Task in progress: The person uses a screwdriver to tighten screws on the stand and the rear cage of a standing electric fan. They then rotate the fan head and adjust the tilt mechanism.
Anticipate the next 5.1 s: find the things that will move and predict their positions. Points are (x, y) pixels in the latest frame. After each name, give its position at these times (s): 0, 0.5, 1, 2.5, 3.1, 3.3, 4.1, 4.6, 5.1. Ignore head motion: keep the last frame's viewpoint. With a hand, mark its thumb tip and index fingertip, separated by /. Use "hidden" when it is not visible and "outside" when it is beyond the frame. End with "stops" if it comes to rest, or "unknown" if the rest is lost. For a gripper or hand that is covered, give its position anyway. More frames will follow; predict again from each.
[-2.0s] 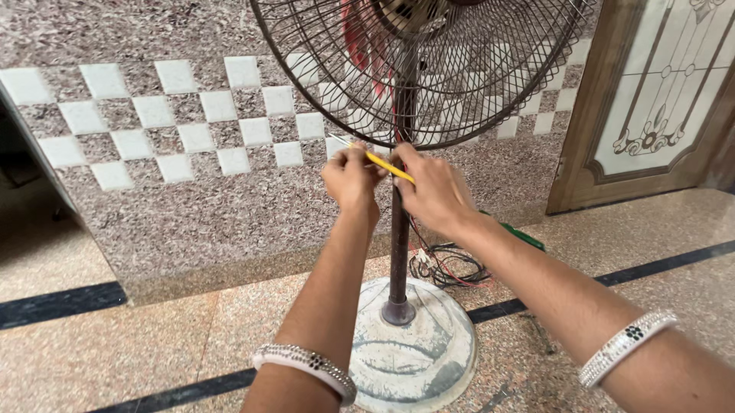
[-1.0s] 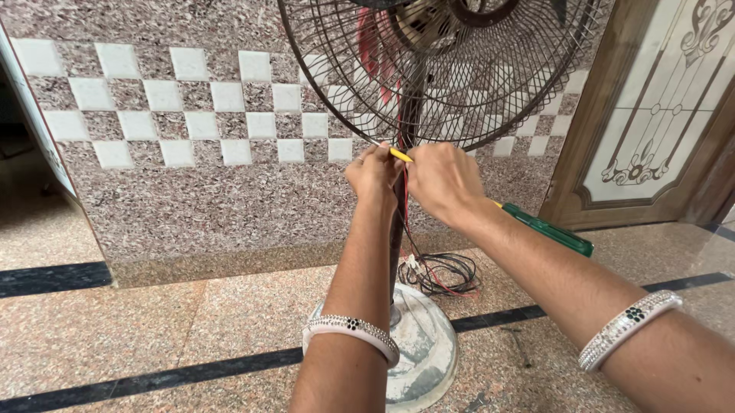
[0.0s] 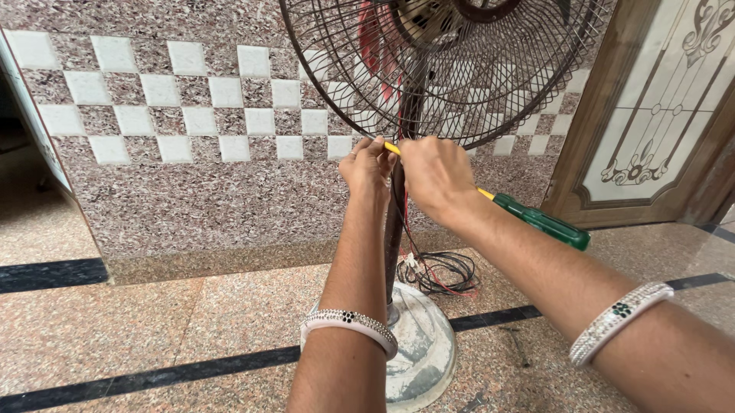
green-handled screwdriver with yellow shaft: (482, 193) (478, 185) (481, 175) (449, 156) (491, 156) stops
left hand: (379, 139)/(374, 138) (378, 136)/(380, 136) (381, 135)/(383, 136) (382, 132)/(391, 133) (384, 126)/(393, 131) (388, 126)/(400, 131) (388, 126)/(399, 129) (389, 126)/(396, 131) (394, 125)/(400, 133)
right hand: (414, 165)/(411, 164) (401, 161)/(400, 160) (408, 158)/(409, 158) (398, 145)/(399, 141) (424, 149)/(424, 148) (419, 152)/(413, 150) (426, 151)/(423, 143) (422, 149)/(418, 139) (421, 147)/(423, 143)

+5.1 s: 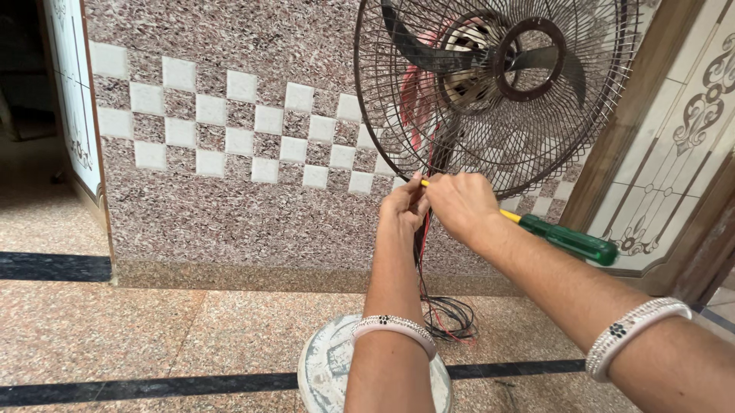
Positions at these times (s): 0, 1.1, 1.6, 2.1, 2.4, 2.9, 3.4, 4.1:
green-handled screwdriver with yellow shaft: (510, 216) (513, 216) (511, 216) (514, 205) (514, 207) (511, 200) (482, 202) (507, 204)
right hand: (445, 196)/(447, 193) (463, 205)/(455, 189) (452, 200)/(455, 204) (451, 193)/(451, 195) (451, 192)/(451, 194) (450, 191)/(450, 192) (433, 185)/(449, 190) (445, 193)/(445, 193)

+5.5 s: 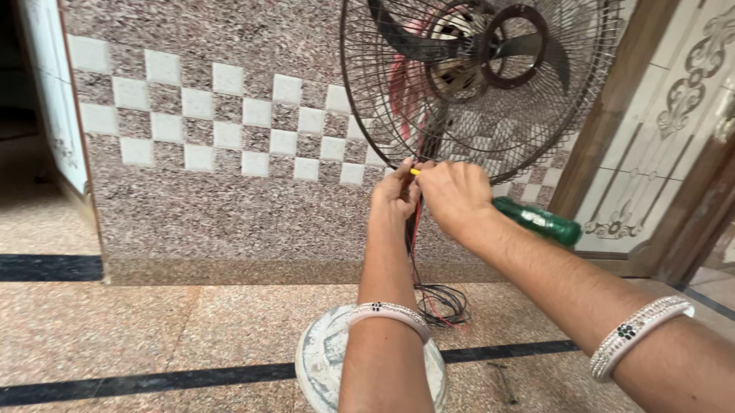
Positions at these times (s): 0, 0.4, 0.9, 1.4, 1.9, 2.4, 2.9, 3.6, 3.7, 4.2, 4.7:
green-handled screwdriver with yellow shaft: (488, 201) (487, 197) (488, 182) (481, 205) (483, 210) (482, 209) (473, 198) (480, 190) (477, 193) (477, 199) (481, 200)
left hand: (405, 158)/(416, 165) (405, 165)/(414, 163) (405, 158)/(413, 164) (396, 169)/(413, 169) (398, 168)/(397, 167) (397, 167)/(407, 167) stops
right hand: (437, 188)/(439, 184) (435, 184)/(438, 179) (444, 184)/(446, 178) (439, 199)/(439, 194) (447, 203)/(447, 203) (449, 200)/(448, 192) (425, 191)/(425, 194) (430, 188)/(434, 182) (431, 184)/(430, 176) (431, 195)/(431, 187) (435, 194)/(436, 179)

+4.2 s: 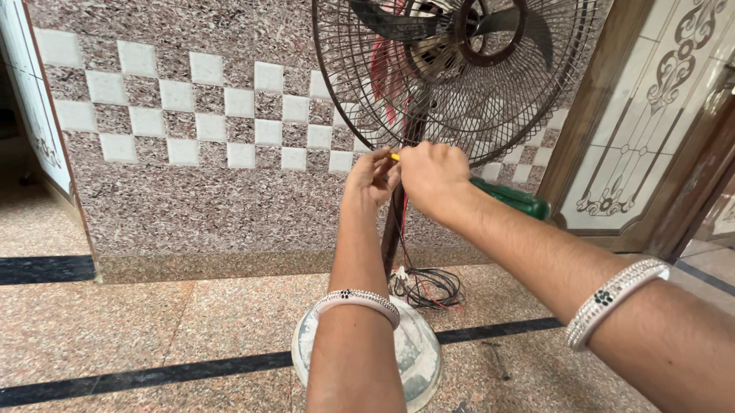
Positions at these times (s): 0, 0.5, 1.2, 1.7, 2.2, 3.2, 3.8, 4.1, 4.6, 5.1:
green-handled screwdriver with yellow shaft: (464, 181) (468, 182) (464, 186) (465, 183) (469, 197) (476, 192) (461, 181) (439, 182) (449, 192) (437, 193)
left hand: (384, 149)/(393, 152) (385, 150)/(395, 151) (383, 157)/(391, 153) (380, 148)/(388, 152) (386, 154)/(395, 156) (385, 157)/(394, 155) (380, 148)/(390, 151) (380, 148)/(380, 147) (376, 153)/(363, 149) (381, 155)/(363, 151)
right hand: (417, 179)/(417, 171) (422, 178)/(422, 162) (417, 176)/(424, 179) (413, 173)/(415, 169) (433, 184)/(432, 167) (440, 182)/(428, 158) (409, 170)/(409, 161) (392, 180)/(392, 172) (400, 177)/(403, 175) (403, 186)/(409, 165)

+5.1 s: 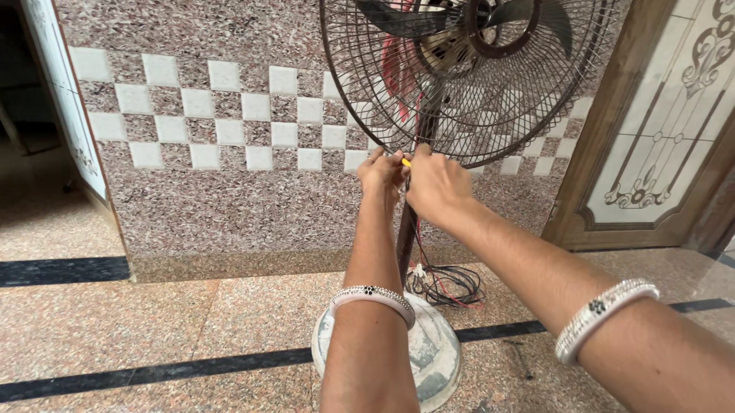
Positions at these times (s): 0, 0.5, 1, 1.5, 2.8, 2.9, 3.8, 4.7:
green-handled screwdriver with yellow shaft: (454, 192) (458, 204) (441, 220) (429, 219) (431, 222) (430, 227) (460, 192) (459, 190)
left hand: (399, 153)/(381, 149) (395, 157)/(379, 152) (388, 158)/(379, 151) (390, 156)/(396, 159) (393, 158)/(383, 158) (396, 157)/(385, 161) (389, 158)/(377, 151) (390, 156)/(381, 151)
right hand: (419, 185)/(426, 163) (428, 197)/(424, 189) (418, 190)/(416, 198) (412, 181)/(401, 185) (427, 221)/(422, 218) (426, 216)/(420, 217) (466, 193)/(452, 179) (462, 195)/(459, 187)

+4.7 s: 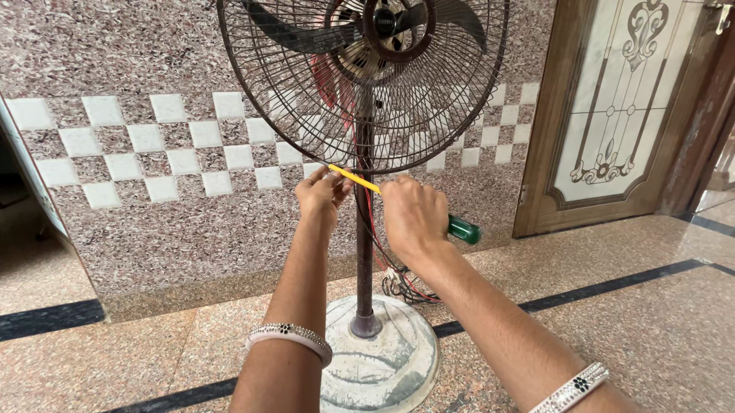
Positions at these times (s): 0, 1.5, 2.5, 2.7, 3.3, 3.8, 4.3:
green-handled screwdriver with yellow shaft: (395, 197) (388, 196) (386, 191) (383, 188) (370, 202) (407, 201) (406, 202)
left hand: (334, 172)/(328, 168) (333, 172)/(329, 168) (341, 166)/(343, 166) (343, 167)/(345, 169) (327, 179)/(332, 176) (351, 170)/(329, 168) (348, 171)/(328, 170)
right hand: (398, 202)/(396, 195) (385, 203)/(389, 202) (377, 195)/(369, 178) (363, 194)/(361, 187) (361, 206)/(359, 198) (382, 198)/(376, 190) (383, 197)/(383, 199)

